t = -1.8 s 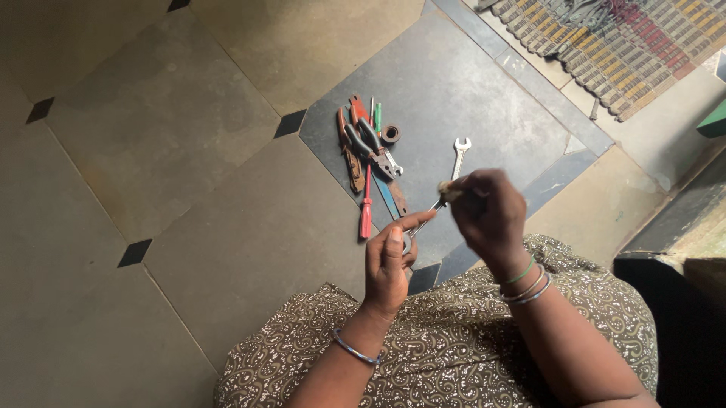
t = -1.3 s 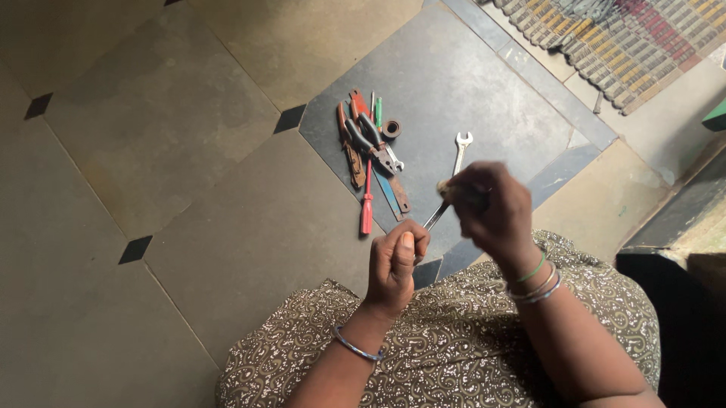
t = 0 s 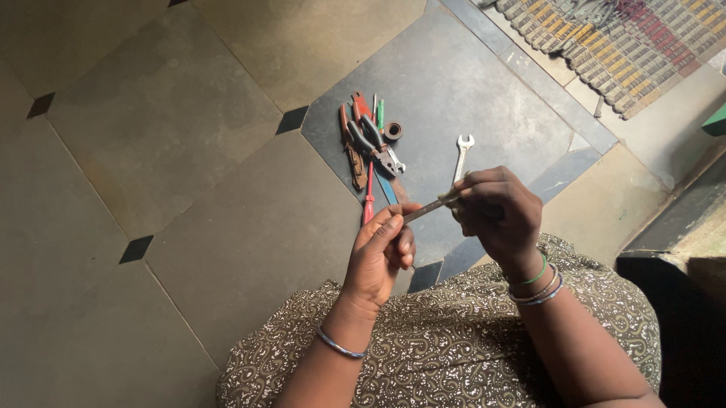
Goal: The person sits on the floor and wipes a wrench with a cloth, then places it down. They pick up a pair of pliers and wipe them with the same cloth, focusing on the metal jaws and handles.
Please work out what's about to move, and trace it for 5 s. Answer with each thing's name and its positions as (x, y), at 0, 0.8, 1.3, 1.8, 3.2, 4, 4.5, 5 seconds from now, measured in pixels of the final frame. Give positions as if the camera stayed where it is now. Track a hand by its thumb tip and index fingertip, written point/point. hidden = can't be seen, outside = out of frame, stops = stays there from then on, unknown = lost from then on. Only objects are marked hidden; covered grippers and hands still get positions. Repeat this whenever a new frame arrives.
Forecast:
silver open-ended wrench: (424, 211) (419, 204) (419, 202) (420, 204) (419, 197) (416, 203) (407, 200) (416, 201)
olive green cloth rag: (457, 198) (420, 214) (412, 214) (410, 216) (413, 208) (408, 220) (439, 229) (432, 232)
left hand: (398, 216)/(416, 209) (408, 219)/(402, 242) (405, 221)/(407, 236) (413, 222)/(412, 229) (403, 222)/(408, 238) (402, 223)/(404, 238) (391, 220)/(416, 227) (392, 224)/(424, 225)
right hand: (453, 201)/(469, 192) (423, 222)/(425, 221) (420, 222)/(419, 218) (416, 226)/(416, 220) (413, 229)/(414, 210) (421, 226)/(415, 225) (443, 199)/(442, 194) (437, 207)/(438, 198)

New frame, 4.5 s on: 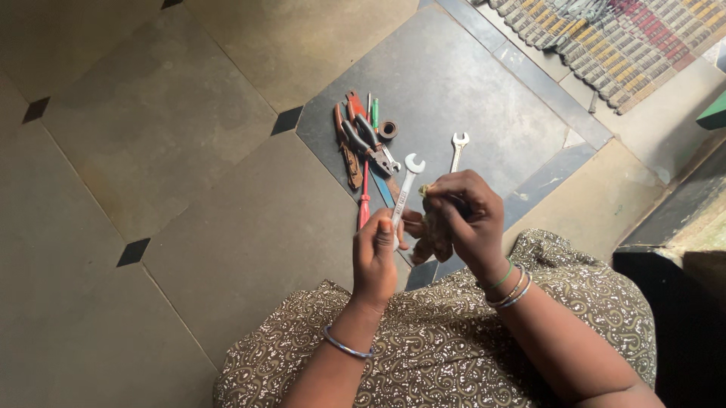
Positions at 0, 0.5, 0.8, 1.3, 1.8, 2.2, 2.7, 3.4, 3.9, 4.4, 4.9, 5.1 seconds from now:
silver open-ended wrench: (402, 201) (410, 201) (422, 211) (422, 217) (418, 214) (420, 212) (422, 215) (415, 205) (415, 215) (415, 209) (417, 217) (432, 218)
olive green cloth rag: (434, 229) (428, 232) (447, 217) (433, 198) (431, 196) (442, 182) (443, 181) (407, 218) (430, 196) (416, 208) (419, 203) (452, 179)
left hand: (385, 220)/(412, 227) (387, 224)/(419, 224) (408, 222)/(421, 241) (406, 234)/(410, 252) (399, 233)/(406, 251) (401, 238)/(407, 250) (405, 240)/(406, 253) (396, 232)/(403, 244) (400, 238)/(402, 250) (399, 234)/(400, 248) (416, 227)/(403, 249) (426, 233)/(406, 250)
right hand: (437, 199)/(436, 193) (432, 207)/(433, 197) (453, 204)/(453, 198) (430, 202)/(437, 203) (432, 202)/(433, 195) (442, 186)/(445, 183) (445, 189)/(445, 185) (412, 224)/(416, 223) (433, 204)/(431, 199) (417, 215)/(420, 215) (426, 212)/(423, 208) (456, 179)/(451, 175)

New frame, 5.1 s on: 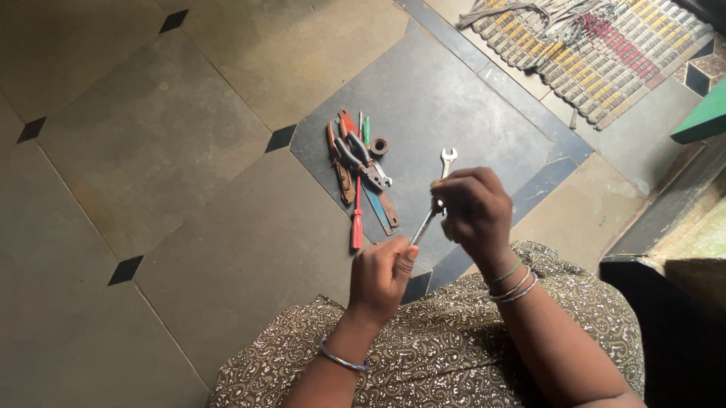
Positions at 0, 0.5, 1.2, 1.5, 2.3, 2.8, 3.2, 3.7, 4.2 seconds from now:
silver open-ended wrench: (422, 229) (419, 228) (406, 229) (420, 228) (404, 213) (395, 214) (409, 226) (410, 227) (414, 218)
olive green cloth rag: (440, 190) (438, 187) (406, 218) (440, 186) (391, 231) (395, 230) (417, 210) (418, 205) (435, 191)
left hand: (417, 244)/(399, 261) (411, 243)/(400, 264) (401, 235)/(398, 260) (410, 246)/(401, 267) (381, 241)/(401, 242) (370, 238)/(394, 250) (399, 240)/(403, 259) (404, 246)/(403, 260) (412, 238)/(405, 219)
right hand: (443, 191)/(438, 187) (444, 192)/(440, 187) (412, 225)/(411, 223) (442, 191)/(440, 187) (397, 242)/(397, 238) (401, 240)/(400, 234) (416, 217)/(417, 214) (418, 212)/(420, 208) (433, 196)/(438, 194)

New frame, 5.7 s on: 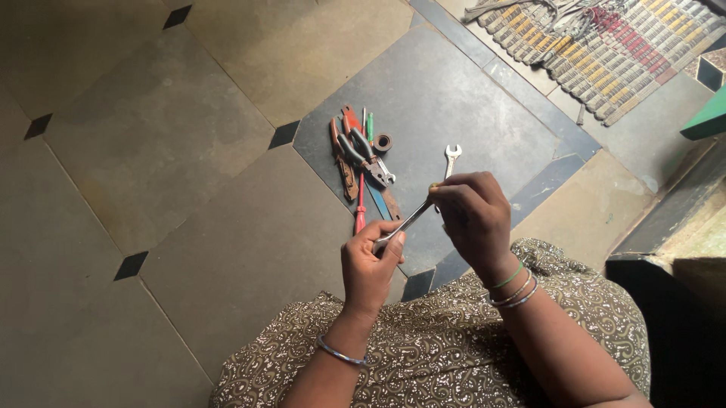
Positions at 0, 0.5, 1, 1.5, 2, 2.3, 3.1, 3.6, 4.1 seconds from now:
olive green cloth rag: (436, 188) (426, 195) (427, 197) hidden hidden hidden (396, 223) (414, 201) (430, 187)
left hand: (403, 235)/(404, 228) (405, 234)/(397, 233) (405, 235)/(397, 236) (400, 234)/(397, 230) (413, 241)/(395, 246) (408, 243)/(398, 243) (399, 241)/(397, 223) (407, 240)/(400, 239) (412, 243)/(405, 241)
right hand: (435, 197)/(436, 192) (426, 204)/(429, 199) (430, 202)/(429, 199) (419, 214)/(419, 210) (434, 213)/(430, 213) (413, 227)/(411, 220) (413, 243)/(401, 233) (422, 211)/(416, 206) (433, 195)/(429, 193)

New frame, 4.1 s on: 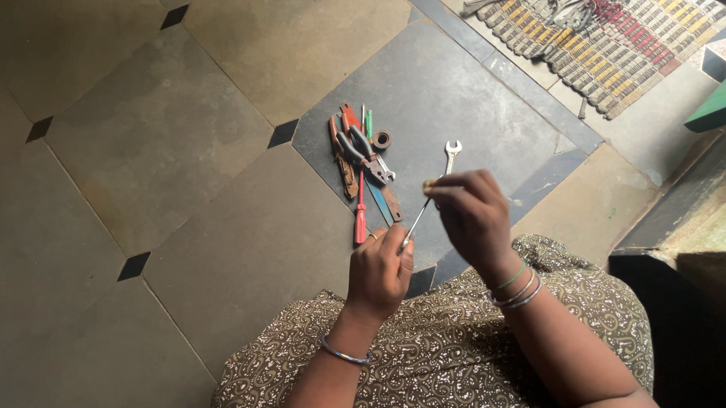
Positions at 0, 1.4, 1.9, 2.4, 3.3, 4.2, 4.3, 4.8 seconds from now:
silver open-ended wrench: (420, 215) (409, 202) (403, 217) (413, 206) (417, 210) (417, 206) (421, 207) (424, 195)
olive green cloth rag: (430, 186) (391, 214) (467, 179) (411, 208) (433, 174) (396, 217) (400, 214) (543, 176)
left hand: (412, 242)/(405, 240) (393, 233)/(398, 230) (388, 230)/(397, 249) (402, 228)/(392, 230) (405, 233)/(398, 233) (398, 230)/(391, 228) (400, 230)/(391, 233) (399, 206)/(409, 220)
right hand: (433, 194)/(429, 192) (403, 237)/(393, 226) (419, 202)/(409, 196) (420, 221)/(416, 213) (441, 186)/(427, 180) (408, 233)/(416, 220) (409, 221)/(417, 214) (580, 134)/(602, 121)

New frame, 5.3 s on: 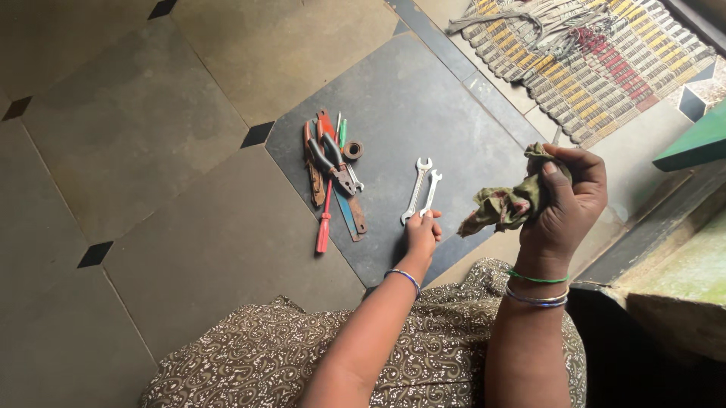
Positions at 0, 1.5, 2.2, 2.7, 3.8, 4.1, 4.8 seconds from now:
olive green cloth rag: (513, 199) (487, 204) (354, 235) (404, 243) (375, 224) (385, 209) (374, 226)
black-handled pliers: (335, 169) (333, 174) (331, 230) (319, 243) (334, 255) (343, 264) (340, 268)
left hand: (430, 209)/(440, 215) (320, 177)/(324, 170) (327, 244)/(344, 254) (326, 250)/(350, 245) (338, 250)/(369, 239) (344, 260)/(379, 251) (344, 261)/(379, 249)
right hand: (549, 165)/(564, 153) (513, 167)/(523, 157) (366, 248)/(368, 241) (399, 233)/(399, 223) (384, 235)/(382, 231) (389, 218)/(384, 216) (383, 237)/(374, 233)

